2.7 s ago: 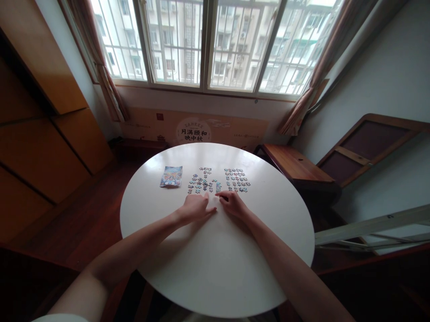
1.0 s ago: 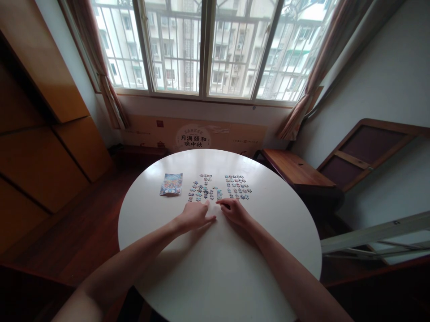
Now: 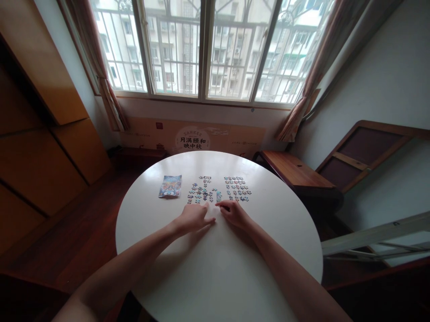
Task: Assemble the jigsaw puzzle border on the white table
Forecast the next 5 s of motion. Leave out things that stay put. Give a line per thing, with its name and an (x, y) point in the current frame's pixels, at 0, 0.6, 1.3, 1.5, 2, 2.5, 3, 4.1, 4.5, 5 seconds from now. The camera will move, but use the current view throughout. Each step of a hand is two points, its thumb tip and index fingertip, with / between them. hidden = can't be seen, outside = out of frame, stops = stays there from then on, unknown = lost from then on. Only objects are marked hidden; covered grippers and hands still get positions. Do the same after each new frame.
right hand: (223, 209)/(214, 207) (222, 209)/(214, 206) (207, 183)/(206, 183) (204, 185)/(205, 185) (205, 185)/(205, 184) (212, 184)/(212, 182) (221, 186)/(213, 181) (222, 189)/(216, 190) stops

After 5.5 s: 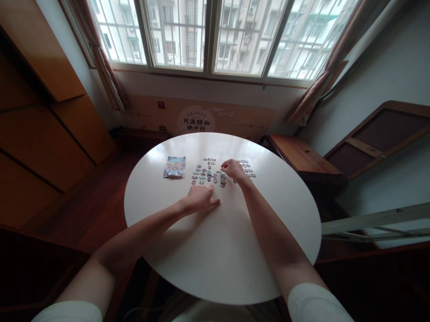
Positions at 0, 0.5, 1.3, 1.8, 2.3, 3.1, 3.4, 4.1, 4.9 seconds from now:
small blue-green jigsaw piece: (218, 173) (219, 172) (221, 164) (226, 183) (224, 185) (225, 188) stops
right hand: (222, 169)/(221, 168) (219, 172)/(219, 171) (223, 165)/(221, 164) (226, 188)/(224, 183) (226, 187)/(222, 180) (229, 189)/(227, 190) stops

